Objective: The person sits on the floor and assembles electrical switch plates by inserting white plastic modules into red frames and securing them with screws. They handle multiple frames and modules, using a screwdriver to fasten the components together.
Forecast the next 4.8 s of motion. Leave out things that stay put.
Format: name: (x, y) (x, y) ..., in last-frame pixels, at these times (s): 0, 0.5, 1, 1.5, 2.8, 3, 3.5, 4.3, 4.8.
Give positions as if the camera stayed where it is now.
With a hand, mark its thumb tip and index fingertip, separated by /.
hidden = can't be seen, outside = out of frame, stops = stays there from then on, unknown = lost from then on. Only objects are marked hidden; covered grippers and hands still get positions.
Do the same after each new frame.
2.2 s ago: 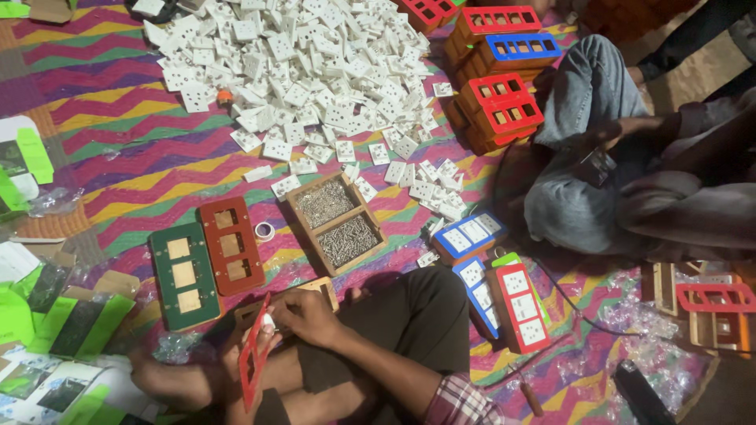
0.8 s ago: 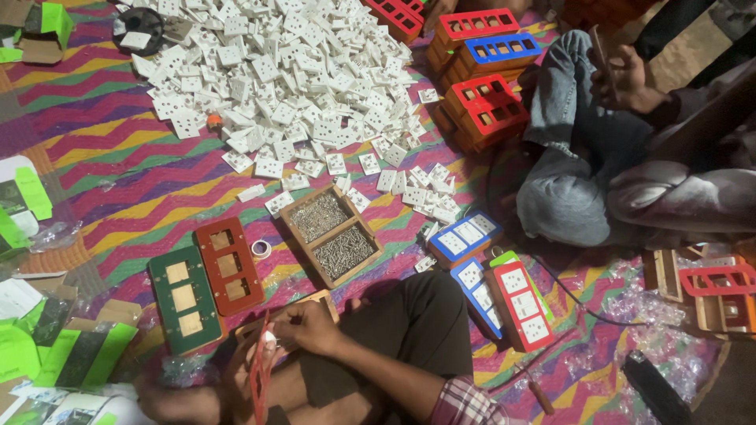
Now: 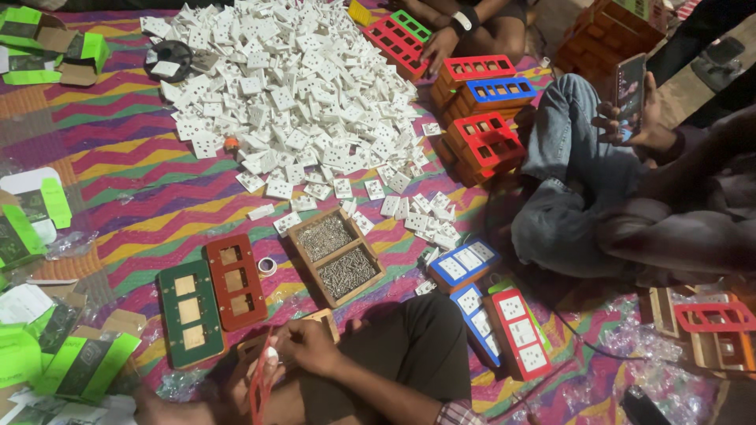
red switch plate with white socket module: (260, 380) (259, 380) (266, 367) (262, 384) (267, 390) (271, 391) (282, 378) (298, 386) (280, 377)
left hand: (261, 342)/(263, 330) (267, 343)/(269, 331) (275, 330)/(276, 318) (272, 340)/(273, 328) (253, 361)/(251, 346) (274, 357)/(274, 342) (279, 353)/(289, 343) (304, 365)/(305, 357) (272, 348)/(290, 337)
right hand: (271, 340)/(277, 343) (276, 342)/(274, 345) (276, 339)/(279, 339) (275, 338)/(279, 345) (280, 348)/(279, 349) (284, 347)/(280, 352) (298, 344)/(290, 343) (306, 347)/(318, 351) (292, 340)/(288, 341)

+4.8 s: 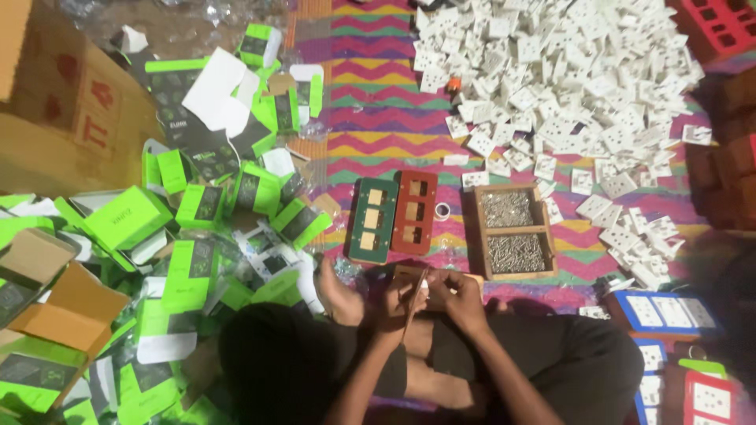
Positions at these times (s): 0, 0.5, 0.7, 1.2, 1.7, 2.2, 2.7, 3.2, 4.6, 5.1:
red switch plate with white socket module: (413, 303) (412, 301) (414, 298) (391, 302) (375, 303) (384, 306) (407, 308) (409, 308) (391, 310) (376, 308)
left hand: (416, 277)/(434, 276) (421, 279)/(429, 272) (429, 286)/(431, 268) (384, 268)/(394, 257) (317, 256)/(329, 244) (336, 261)/(340, 247) (403, 284)/(411, 269) (421, 292)/(420, 276) (399, 301)/(400, 282) (395, 294)/(392, 278)
right hand: (432, 279)/(428, 277) (429, 275)/(426, 283) (430, 270)/(425, 278) (417, 274)/(415, 279) (405, 278)/(404, 286) (414, 279)/(410, 284) (428, 285)/(423, 285) (429, 283)/(425, 284) (409, 272)/(412, 283) (428, 283)/(429, 283)

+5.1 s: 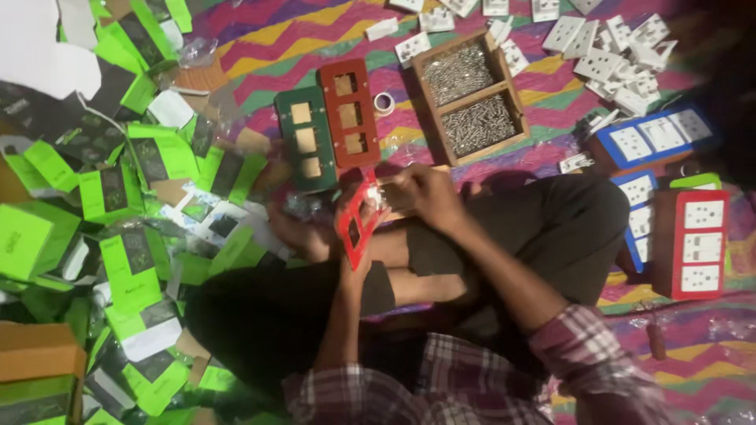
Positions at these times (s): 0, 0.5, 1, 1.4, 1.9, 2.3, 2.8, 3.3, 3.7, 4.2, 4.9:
red switch plate with white socket module: (357, 221) (383, 220) (390, 230) (386, 235) (351, 226) (358, 220) (384, 217) (396, 217) (401, 213) (406, 211) (398, 213)
left hand: (370, 202)/(364, 185) (381, 198)/(380, 184) (386, 207)/(384, 194) (389, 216)/(383, 201) (357, 214)/(360, 199) (357, 201)/(363, 187) (370, 190)/(380, 177) (378, 180)/(395, 169) (378, 186)/(397, 176) (382, 180)/(404, 174) (405, 198)/(399, 179)
right hand: (400, 180)/(402, 179) (494, 142)/(494, 131) (493, 82)/(490, 69) (472, 74)/(475, 73) (433, 91)/(431, 90) (381, 180)/(380, 183) (400, 182)/(400, 186) (410, 180)/(408, 187) (413, 181)/(412, 187) (417, 183)/(416, 180) (425, 168)/(418, 173)

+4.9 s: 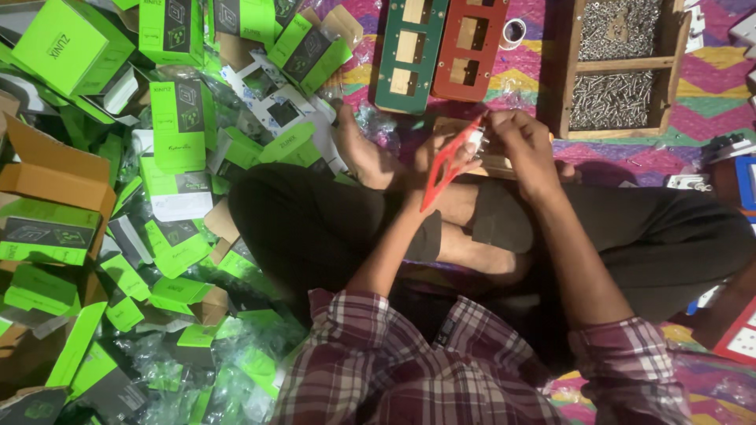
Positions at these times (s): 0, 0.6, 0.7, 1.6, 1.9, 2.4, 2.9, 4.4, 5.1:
red switch plate with white socket module: (452, 162) (454, 164) (458, 165) (480, 181) (471, 178) (533, 156) (515, 131) (501, 100) (475, 106)
left hand: (467, 148)/(467, 125) (458, 149)/(471, 132) (460, 146)/(480, 128) (477, 158)/(476, 134) (447, 146)/(465, 135) (490, 192)/(489, 174) (489, 172)/(491, 157) (480, 155)/(470, 118) (471, 159)/(468, 120)
right hand: (502, 123)/(492, 126) (502, 125)/(499, 126) (491, 134)/(495, 128) (488, 128)/(490, 116) (484, 131)/(491, 118) (550, 116)/(546, 103) (606, 72)/(618, 59) (491, 152)/(492, 137) (585, 3)/(584, 3)

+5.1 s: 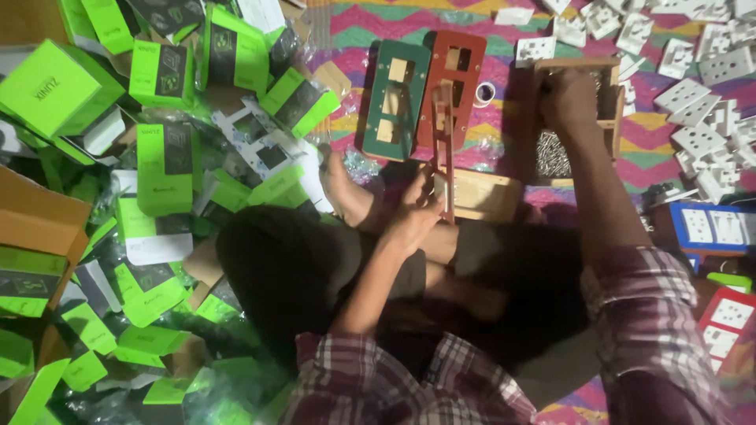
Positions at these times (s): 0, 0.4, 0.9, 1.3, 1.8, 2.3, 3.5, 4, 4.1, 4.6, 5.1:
red switch plate with white socket module: (446, 151) (446, 148) (446, 146) (443, 146) (446, 147) (452, 150) (405, 148) (433, 174) (438, 167) (447, 159) (409, 172)
left hand: (444, 200)/(440, 163) (444, 192)/(448, 159) (442, 191)/(447, 159) (441, 190)/(451, 165) (438, 193)/(441, 161) (443, 197)/(446, 163) (397, 184)/(411, 162) (423, 196)/(434, 173) (428, 195)/(439, 170) (436, 198)/(445, 167) (403, 197)/(413, 180)
right hand: (538, 69)/(537, 69) (560, 87)/(555, 91) (461, 190)/(458, 184) (458, 193)/(457, 186) (457, 199)/(456, 188) (460, 204)/(462, 194) (422, 192)/(421, 183) (441, 200)/(440, 190) (445, 198)/(445, 189) (454, 200)/(454, 192) (432, 199)/(432, 179)

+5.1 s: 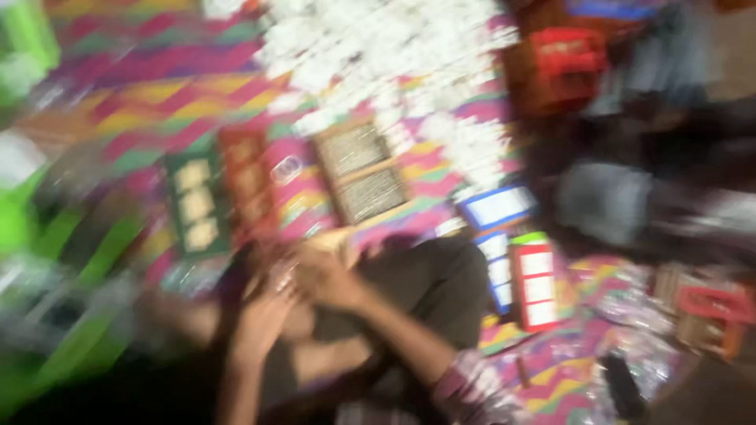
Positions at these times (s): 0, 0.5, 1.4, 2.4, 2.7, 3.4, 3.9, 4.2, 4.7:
red switch plate with white socket module: (267, 257) (260, 229) (260, 224) (266, 231) (268, 233) (273, 241) (280, 246) (293, 242) (300, 255)
left hand: (269, 284)/(275, 263) (266, 264)/(274, 242) (269, 259)/(274, 236) (268, 265)/(275, 244) (271, 266)/(278, 243) (272, 269)/(278, 243) (280, 271)/(284, 241) (295, 272)/(299, 245) (300, 281)/(295, 249)
right hand: (294, 276)/(285, 258) (283, 264)/(280, 256) (288, 261)/(279, 251) (289, 266)/(282, 255) (289, 267)/(283, 255) (290, 266)/(286, 260) (296, 262)/(293, 259) (310, 256)/(305, 252) (308, 264)/(305, 260)

